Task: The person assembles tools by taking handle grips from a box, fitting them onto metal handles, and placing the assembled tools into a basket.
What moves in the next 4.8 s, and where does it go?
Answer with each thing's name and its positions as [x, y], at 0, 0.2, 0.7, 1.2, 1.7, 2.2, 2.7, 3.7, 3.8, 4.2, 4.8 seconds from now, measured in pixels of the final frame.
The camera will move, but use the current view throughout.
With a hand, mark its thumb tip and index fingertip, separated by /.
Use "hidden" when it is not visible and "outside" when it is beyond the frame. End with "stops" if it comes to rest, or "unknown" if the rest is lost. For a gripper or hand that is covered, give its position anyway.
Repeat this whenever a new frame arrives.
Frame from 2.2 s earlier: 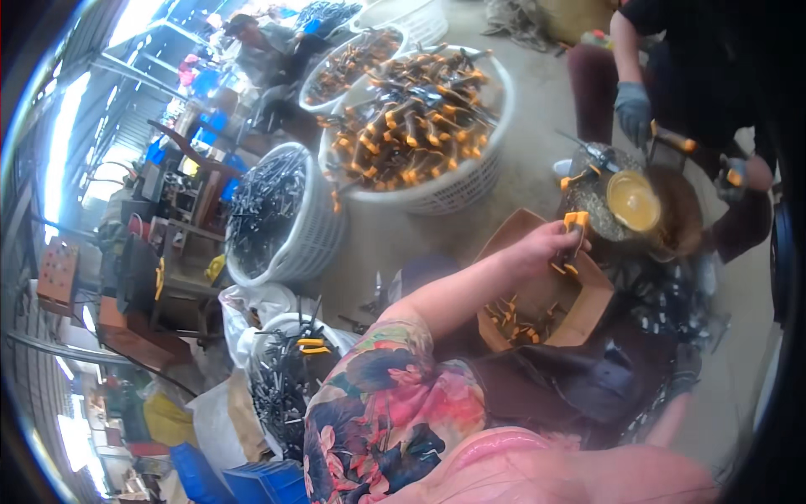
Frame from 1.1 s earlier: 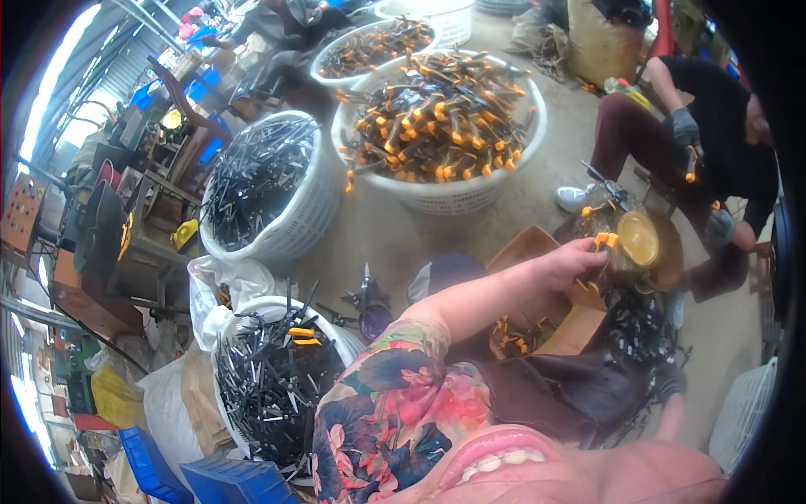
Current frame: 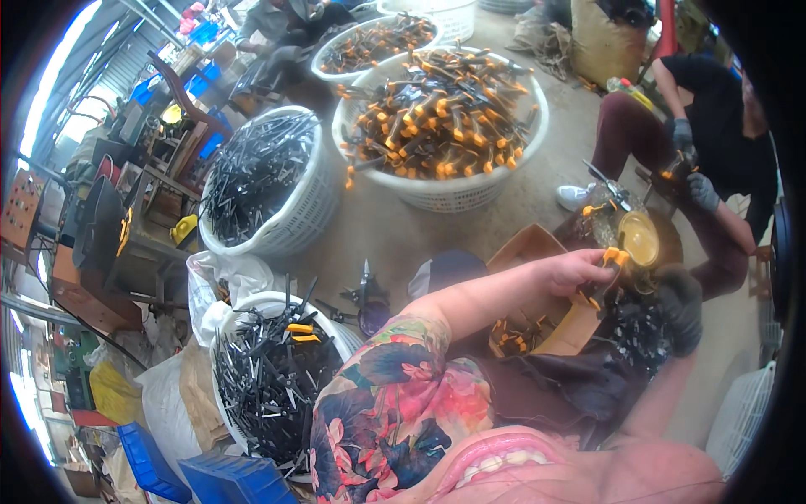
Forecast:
black and orange handle grips: [607, 273] [605, 267] [593, 241] [335, 151] [577, 183] [602, 246] [598, 237] [596, 232] [594, 247] [590, 228] [574, 255]
metal shears: [667, 292] [664, 270] [611, 274] [643, 249] [682, 256] [657, 271] [658, 272] [646, 275] [629, 263] [641, 270] [615, 282]
left hand: [613, 272]/[625, 264] [613, 263]/[623, 257] [605, 234]/[610, 229] [346, 150]/[324, 130] [592, 180]/[593, 176] [610, 240]/[610, 236] [606, 230]/[608, 228] [606, 225]/[598, 217] [604, 238]/[590, 228] [600, 219]/[598, 228] [589, 239]/[584, 250]
right hand: [663, 284]/[661, 278] [658, 262]/[657, 251] [614, 262]/[606, 249] [645, 264]/[638, 252] [686, 266]/[687, 254] [654, 270]/[658, 259] [668, 271]/[664, 266] [646, 283]/[648, 269] [633, 274]/[636, 261] [646, 275]/[644, 263] [623, 279]/[614, 276]

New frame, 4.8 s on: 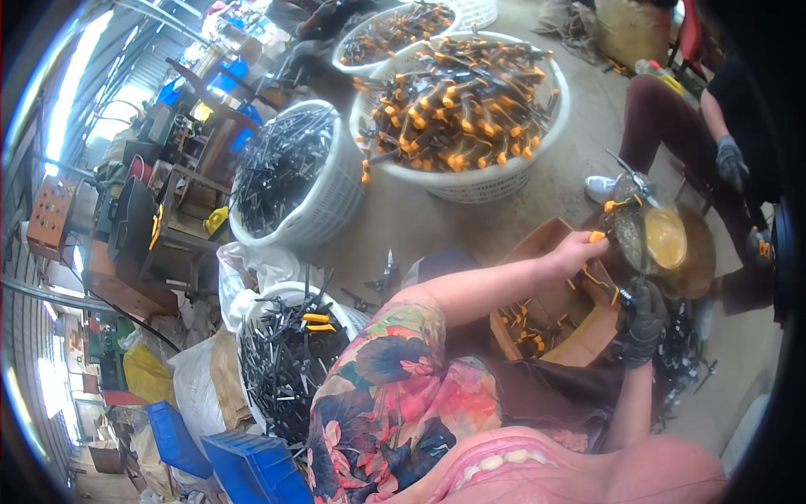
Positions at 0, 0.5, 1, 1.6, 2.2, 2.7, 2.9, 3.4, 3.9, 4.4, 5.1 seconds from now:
black and orange handle grips: [589, 255] [601, 228] [605, 227] [605, 220] [616, 234] [610, 221] [623, 242] [628, 240] [617, 214] [604, 210] [516, 308]
metal shears: [633, 287] [651, 276] [651, 273] [657, 280] [648, 292] [685, 275] [681, 277] [681, 274] [671, 285] [654, 260] [561, 311]
left hand: [606, 238]/[601, 250] [613, 215]/[613, 227] [621, 213]/[618, 223] [614, 199]/[617, 215] [630, 225]/[626, 234] [616, 208]/[622, 211] [629, 232]/[632, 231] [634, 230]/[638, 229] [617, 198]/[621, 203] [627, 221]/[619, 207] [530, 263]/[528, 290]
right hand: [642, 284]/[634, 280] [659, 278]/[665, 266] [638, 296]/[661, 265] [688, 306]/[672, 270] [637, 299]/[658, 264] [684, 283]/[691, 270] [682, 275]/[685, 266] [687, 273]/[681, 271] [680, 288]/[680, 277] [660, 277]/[663, 269] [582, 311]/[574, 322]

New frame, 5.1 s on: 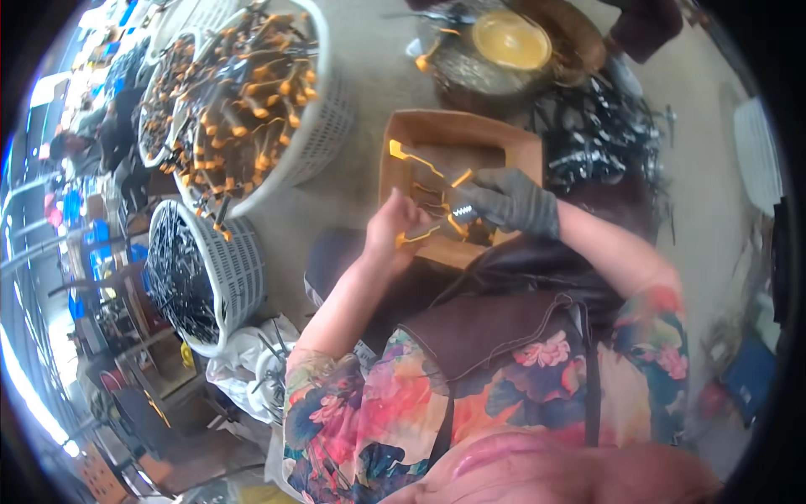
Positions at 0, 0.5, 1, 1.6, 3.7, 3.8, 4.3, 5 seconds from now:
black and orange handle grips: [417, 233] [439, 200] hidden hidden hidden hidden hidden hidden
metal shears: [458, 202] [482, 171] [177, 129] hidden hidden hidden hidden hidden
black and orange handle grips: hidden hidden hidden hidden [460, 176] [458, 171] [489, 182] [467, 169]
left hand: [395, 183]/[413, 209] [433, 199]/[431, 189] [195, 117]/[189, 114] [424, 205]/[418, 205] [466, 181]/[462, 185] [465, 175]/[464, 179] [504, 178]/[505, 175] [488, 168]/[484, 159]
right hand: [475, 188]/[480, 201] [500, 134]/[489, 137] [530, 122]/[519, 107] [597, 163]/[578, 127] [670, 126]/[655, 101] [656, 122]/[640, 97] [532, 143]/[526, 138] [546, 118]/[537, 119]

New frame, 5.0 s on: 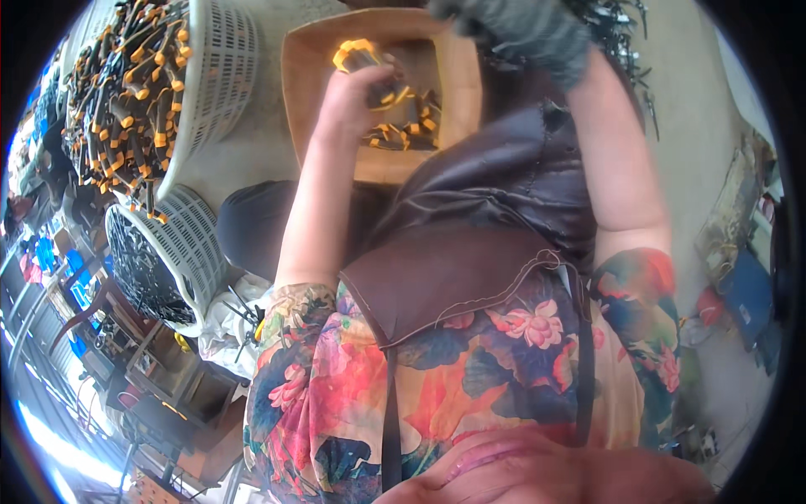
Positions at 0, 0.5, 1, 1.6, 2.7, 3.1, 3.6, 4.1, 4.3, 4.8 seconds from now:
black and orange handle grips: [368, 71] [393, 106] [369, 64] [373, 55] outside outside outside outside outside outside
left hand: [394, 63]/[388, 54] [410, 114]/[398, 103] [390, 65]/[383, 57] [391, 45]/[389, 37] outside outside outside outside outside outside

